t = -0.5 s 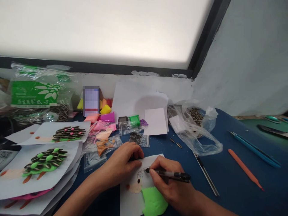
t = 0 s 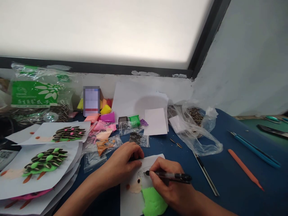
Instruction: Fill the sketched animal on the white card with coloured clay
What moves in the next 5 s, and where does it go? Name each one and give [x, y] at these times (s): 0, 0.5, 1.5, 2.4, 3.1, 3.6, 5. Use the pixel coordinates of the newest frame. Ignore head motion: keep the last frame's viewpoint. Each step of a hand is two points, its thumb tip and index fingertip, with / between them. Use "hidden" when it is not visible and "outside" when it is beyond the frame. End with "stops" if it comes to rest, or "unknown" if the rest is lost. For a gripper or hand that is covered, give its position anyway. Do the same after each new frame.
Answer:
black marker pen: [168, 176] [169, 176] [174, 173] [172, 173] [174, 172] [176, 170] [177, 171]
right hand: [151, 171]/[153, 181] [153, 171]/[154, 181] [156, 167]/[158, 177] [155, 168]/[157, 177] [157, 166]/[160, 176] [160, 165]/[163, 174] [161, 165]/[164, 175]

